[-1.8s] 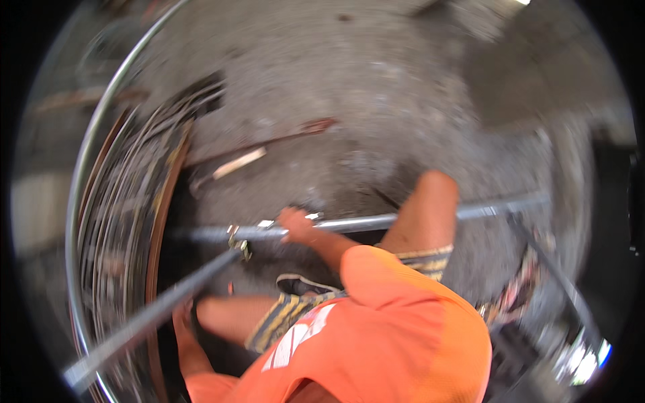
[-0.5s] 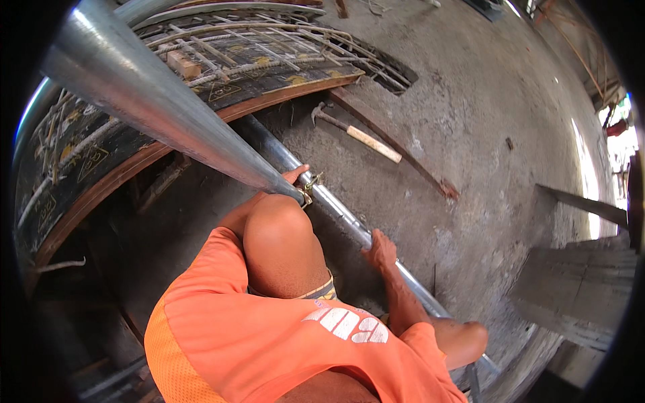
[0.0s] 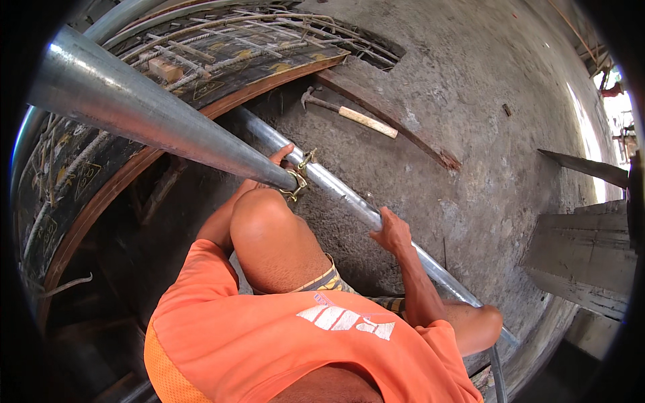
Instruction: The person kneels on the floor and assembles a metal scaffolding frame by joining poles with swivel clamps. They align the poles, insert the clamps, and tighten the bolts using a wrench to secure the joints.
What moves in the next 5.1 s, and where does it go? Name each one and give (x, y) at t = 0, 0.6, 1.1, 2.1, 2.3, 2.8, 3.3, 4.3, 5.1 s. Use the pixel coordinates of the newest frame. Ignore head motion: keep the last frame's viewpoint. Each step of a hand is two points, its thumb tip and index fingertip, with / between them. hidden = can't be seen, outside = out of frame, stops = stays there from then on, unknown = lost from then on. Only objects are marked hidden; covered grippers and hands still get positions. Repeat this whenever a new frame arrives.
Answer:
long galvanized steel pole: (371, 218) (378, 212) (378, 205) (442, 245) (442, 246) (374, 209) (373, 210) (372, 208) (421, 240)
brass-colored swivel clamp: (299, 173) (288, 165) (283, 161) (278, 158) (277, 156) (275, 165) (278, 165) (278, 164) (268, 160)
small silver wrench: (376, 206) (381, 196) (383, 189) (374, 183) (374, 184) (377, 189) (378, 191) (376, 192) (363, 187)
left hand: (294, 146)/(299, 165) (276, 129)/(289, 147) (269, 123)/(284, 139) (260, 125)/(278, 133) (263, 123)/(278, 133) (257, 132)/(271, 145) (241, 133)/(275, 136) (228, 122)/(254, 128) (243, 140)/(253, 130)
right hand: (372, 233)/(382, 218) (384, 230)/(393, 211) (388, 226)/(395, 206) (381, 222)/(386, 201) (380, 224)/(385, 202) (383, 230)/(389, 208) (383, 231)/(393, 211) (377, 228)/(387, 207) (370, 227)/(377, 204)

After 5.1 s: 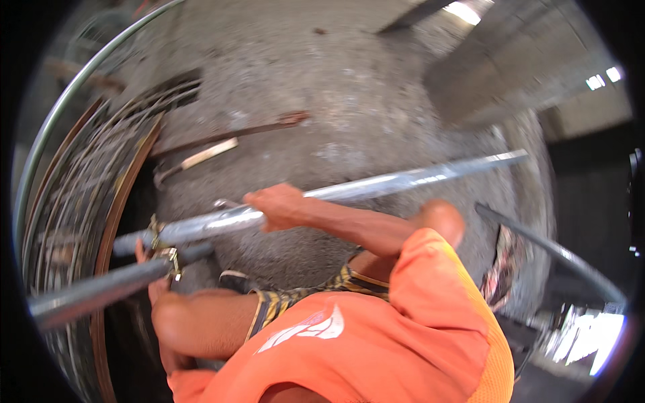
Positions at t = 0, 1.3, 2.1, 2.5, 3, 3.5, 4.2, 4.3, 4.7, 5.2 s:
long galvanized steel pole: (322, 194) (314, 204) (245, 204) (240, 208) (238, 209) (241, 211) (232, 186) (233, 185) (233, 165) (244, 161)
brass-colored swivel clamp: (164, 249) (161, 251) (179, 232) (179, 232) (178, 235) (172, 237) (163, 220) (162, 219) (168, 204) (166, 213)
small silver wrench: (233, 205) (230, 208) (246, 186) (244, 192) (244, 194) (241, 196) (236, 173) (238, 172) hidden hidden
left hand: (139, 252)/(144, 237) (134, 237)/(153, 235) (148, 226)/(164, 223) (148, 223)/(165, 217) (145, 235)/(158, 228) (164, 256)/(174, 251) (166, 229)/(174, 220) (166, 228)/(175, 218) (165, 216)/(175, 195) (164, 235)/(175, 204)
right hand: (267, 227)/(256, 206) (264, 234)/(254, 212) (256, 215)/(268, 184) (256, 220)/(271, 193) (249, 221)/(267, 196) (249, 222)/(259, 198) (250, 196)/(254, 176) (250, 195)/(255, 174) (253, 172)/(269, 152) (254, 176)/(271, 149)

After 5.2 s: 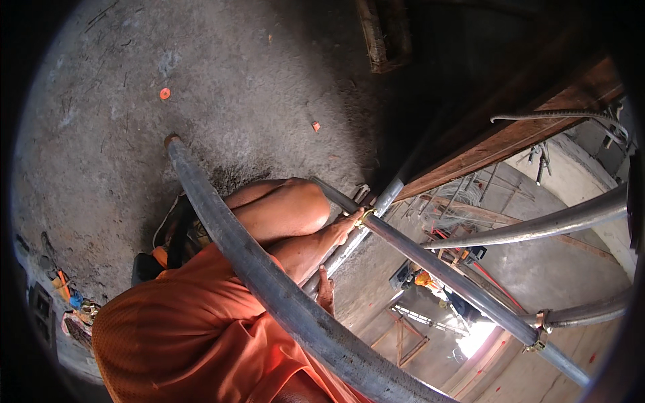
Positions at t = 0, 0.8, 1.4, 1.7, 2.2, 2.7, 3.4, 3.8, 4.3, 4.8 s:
long galvanized steel pole: (329, 268) (330, 264) (326, 266) (328, 265) (331, 267) (326, 262) (327, 256) (317, 260) (309, 268) (305, 265)
brass-colored swivel clamp: (364, 216) (366, 216) (363, 216) (364, 215) (364, 216) (360, 214) (356, 202) (353, 202) (354, 203) (361, 209)
left hand: (364, 208)/(356, 212) (366, 211)/(350, 205) (355, 211)/(346, 206) (360, 215)/(349, 217) (361, 218)/(350, 222) (357, 216)/(348, 218) (349, 197)/(352, 180) (354, 193)/(350, 181) (357, 194)/(362, 185) (358, 212)/(369, 187)
right hand: (320, 269)/(318, 280) (327, 264)/(313, 271) (325, 264)/(314, 269) (326, 264)/(317, 274) (326, 266)/(317, 274) (323, 261)/(316, 274) (319, 252)/(311, 261) (326, 260)/(309, 260) (319, 263)/(301, 263) (314, 259)/(298, 258)

